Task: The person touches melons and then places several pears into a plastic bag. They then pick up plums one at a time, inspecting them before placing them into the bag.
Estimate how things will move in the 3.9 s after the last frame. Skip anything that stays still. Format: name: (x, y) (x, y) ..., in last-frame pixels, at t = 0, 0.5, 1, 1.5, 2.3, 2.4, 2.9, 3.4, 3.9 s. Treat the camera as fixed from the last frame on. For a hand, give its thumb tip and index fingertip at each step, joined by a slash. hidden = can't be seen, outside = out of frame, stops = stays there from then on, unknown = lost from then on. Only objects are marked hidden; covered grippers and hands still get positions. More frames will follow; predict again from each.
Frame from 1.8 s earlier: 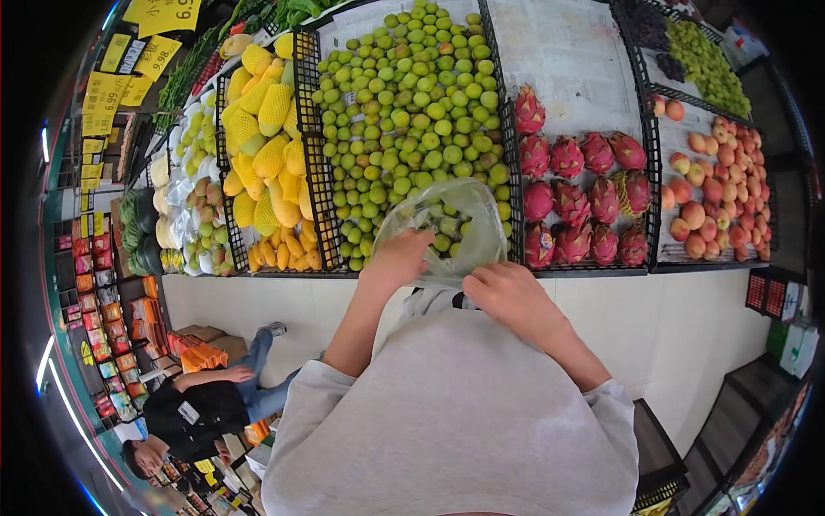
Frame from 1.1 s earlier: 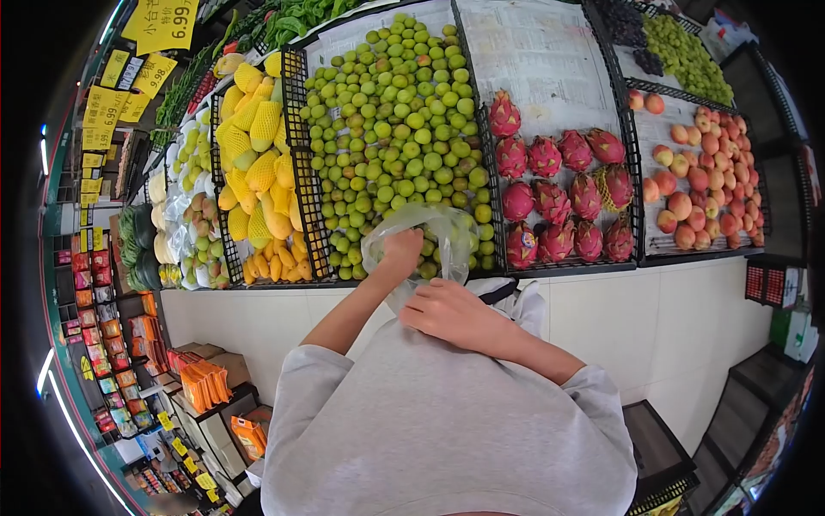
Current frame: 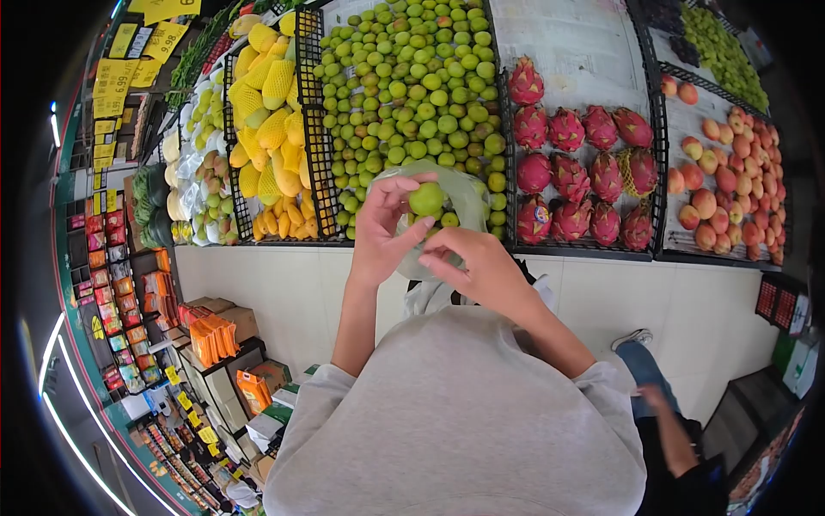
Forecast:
clear plastic bag of plums: (438, 217) (429, 217) (418, 213) (408, 216) (367, 204) (374, 201) (396, 205) (379, 198) (384, 213)
green plum: (427, 199) (425, 216) (421, 223) (424, 218) (325, 154) (334, 136) hidden hidden hidden
left hand: (429, 224)/(413, 182) (436, 238)/(410, 192) (426, 240)/(407, 203) (437, 238)/(413, 197) (327, 158)/(325, 145) (334, 136)/(334, 130) (354, 83)/(359, 84) (342, 168)/(355, 163) (439, 223)/(453, 215)
right hand: (426, 265)/(437, 255) (444, 243)/(441, 222) (436, 246)/(436, 207) (425, 239)/(423, 196) (392, 225)/(393, 196) (408, 226)/(412, 201) (435, 237)/(446, 227) (367, 241)/(365, 231) (386, 262)/(385, 255)

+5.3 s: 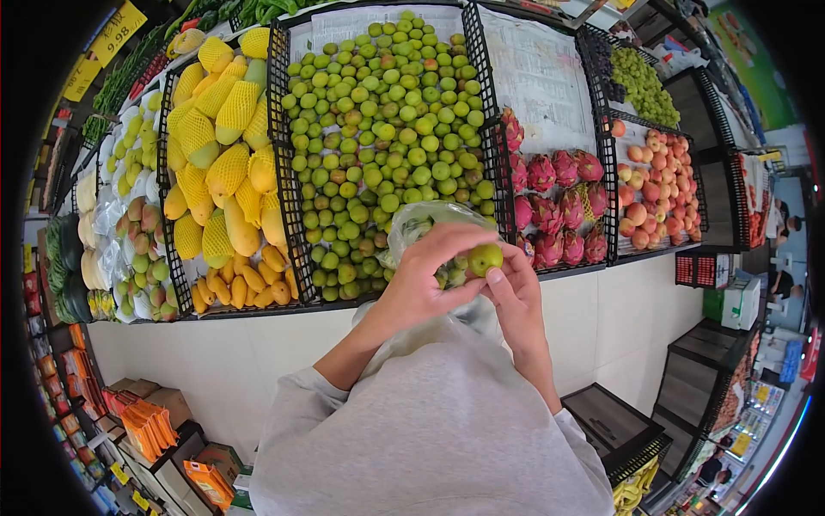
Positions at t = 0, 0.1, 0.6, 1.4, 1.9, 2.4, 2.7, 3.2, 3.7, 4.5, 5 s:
clear plastic bag of plums: (442, 252) (442, 251) (442, 248) (426, 242) (433, 241) (443, 262) (452, 268) (467, 260) (442, 245) (441, 256) (436, 253)
yellowish green plum: (485, 259) (487, 259) (477, 258) (348, 187) (357, 189) hidden hidden hidden hidden hidden hidden
green plum: hidden hidden hidden hidden hidden hidden hidden hidden hidden (461, 245) (467, 270)
left hand: (481, 283)/(487, 238) (482, 284)/(485, 236) (477, 280)/(478, 240) (358, 190)/(339, 182) (363, 196)/(354, 182) (390, 184)/(378, 172) (444, 285)/(444, 267) (436, 246)/(438, 233) (439, 233)/(444, 222) (451, 251)/(457, 229) (453, 264)/(465, 248)
right hand: (488, 271)/(488, 245) (492, 267)/(484, 245) (501, 255)/(457, 259) (457, 262)/(450, 252) (465, 261)/(463, 245) (521, 283)/(514, 276) (517, 318)/(517, 301) (568, 341)/(518, 298) (499, 322)/(464, 287) (465, 280)/(476, 253) (464, 290)/(477, 253)

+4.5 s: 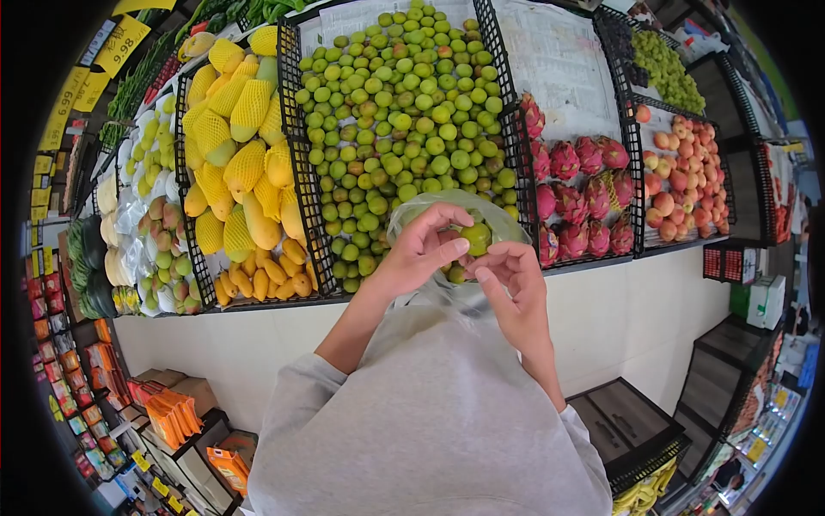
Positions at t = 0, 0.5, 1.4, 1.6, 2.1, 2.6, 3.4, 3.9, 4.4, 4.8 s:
clear plastic bag of plums: (454, 250) (448, 247) (428, 243) (424, 240) (428, 234) (428, 214) (434, 231) (452, 244) (472, 252) (473, 254)
green plum: (474, 239) (481, 265) (459, 266) (447, 265) (382, 228) (367, 151) hidden hidden hidden hidden
left hand: (464, 245)/(470, 221) (465, 259)/(479, 242) (459, 273)/(475, 252) (453, 273)/(465, 255) (387, 216)/(401, 218) (381, 156)/(362, 142) (395, 157)/(386, 132) (451, 255)/(458, 242) (480, 244)/(481, 241) (483, 246)/(482, 235)
right hand: (478, 275)/(490, 247) (478, 286)/(491, 247) (463, 289)/(472, 271) (456, 287)/(465, 264) (450, 272)/(454, 251) (461, 240)/(468, 220) (468, 269)/(476, 250) (471, 301)/(482, 284) (469, 311)/(480, 292) (466, 313)/(474, 293)

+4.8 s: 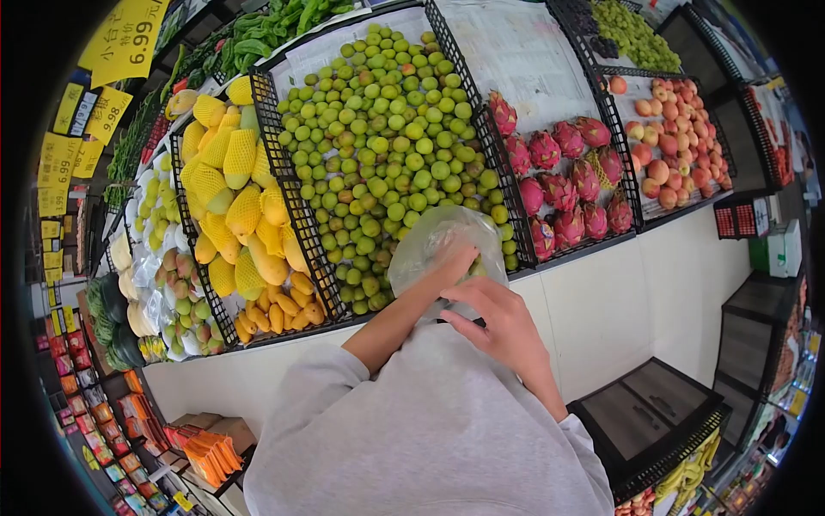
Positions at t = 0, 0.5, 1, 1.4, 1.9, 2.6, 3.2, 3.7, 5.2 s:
clear plastic bag of plums: (446, 258) (447, 257) (459, 256) (468, 255) (471, 256) (448, 261) (432, 266) (436, 260) (454, 259)
green plum: hidden (451, 229) (472, 243) (478, 247) (481, 261) (460, 290) (344, 274) hidden hidden
left hand: (477, 250)/(474, 239) (450, 242)/(444, 214) (470, 254)/(458, 229) (460, 242)/(471, 234) (491, 253)/(466, 251) (479, 293)/(442, 284) (354, 277)/(332, 265) (352, 257)/(332, 248) (469, 250)/(458, 232)
right hand: (449, 316)/(452, 295) (468, 292)/(468, 267) (485, 271)/(496, 244) (498, 269)/(503, 235) (495, 282)/(493, 242) (473, 307)/(462, 272) (459, 302)/(455, 277) (473, 278)/(471, 255) (483, 283)/(478, 261)

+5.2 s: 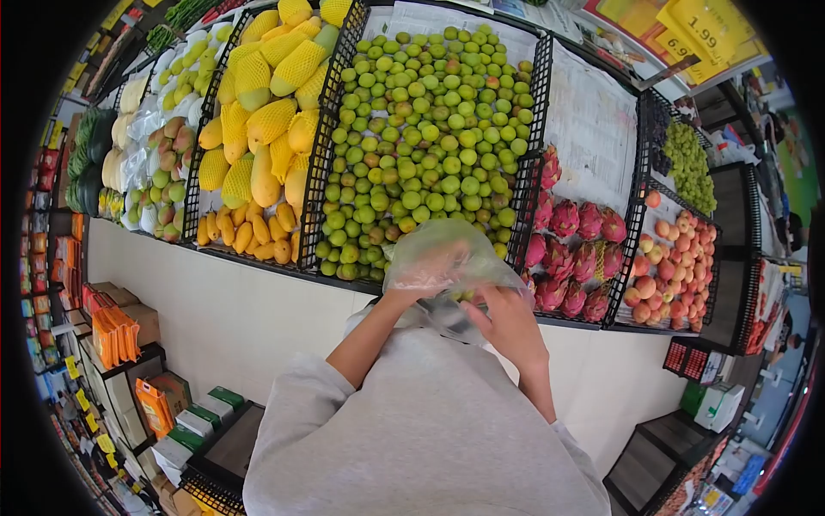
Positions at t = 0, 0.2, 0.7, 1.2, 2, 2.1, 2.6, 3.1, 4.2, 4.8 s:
clear plastic bag of plums: (454, 273) (454, 274) (447, 282) (448, 283) (440, 284) (439, 283) (438, 279) (440, 273) (446, 287) (434, 277)
green plum: hidden hidden (455, 268) (456, 291) (458, 296) (455, 293) (453, 296) (444, 325) hidden (494, 223)
left hand: (464, 270)/(461, 249) (471, 277)/(462, 260) (458, 285)/(466, 246) (459, 313)/(464, 263) (456, 320)/(460, 281) (453, 317)/(456, 277) (453, 320)/(459, 281) (451, 340)/(446, 316) (446, 329)/(448, 305) (445, 295)/(448, 284)
right hand: (469, 308)/(474, 287) (480, 291)/(484, 269) (469, 297)/(478, 261) (457, 308)/(459, 274) (468, 307)/(461, 274) (466, 305)/(464, 273) (467, 306)/(464, 274) (443, 347)/(446, 310) (482, 232)/(494, 221) (485, 233)/(496, 223)

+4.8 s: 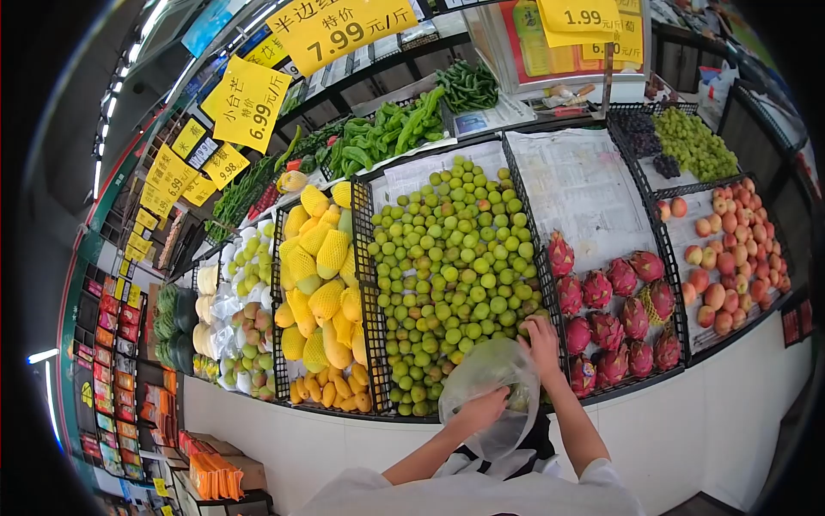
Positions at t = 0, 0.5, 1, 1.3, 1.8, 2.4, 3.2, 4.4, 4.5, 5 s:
clear plastic bag of plums: (491, 393) (486, 402) (480, 399) (487, 395) (510, 369) (503, 377) (499, 374) (488, 372) (486, 371) (469, 371)
green plum: (526, 328) (533, 344) hidden hidden hidden hidden hidden hidden hidden hidden
green plum with brownish blush: hidden hidden hidden (487, 375) (491, 338) (514, 354) (507, 365) (482, 374) (479, 373) (489, 370)
left hand: (505, 406)/(506, 395) (482, 406)/(490, 392) (485, 402)/(490, 394) (498, 377)/(487, 365) (493, 347)/(482, 325) (516, 364)/(503, 339) (509, 372)/(501, 352) (484, 387)/(471, 364) (481, 388)/(467, 366) (486, 389)/(482, 359)
right hand: (522, 339)/(525, 327) (525, 346)/(531, 337) (548, 356)/(543, 356) (522, 449)/(497, 458) (513, 393)/(520, 366) (522, 377)/(520, 352) (507, 380)/(511, 349) (485, 379)/(479, 363) (480, 380)/(474, 365) (490, 379)/(492, 359)

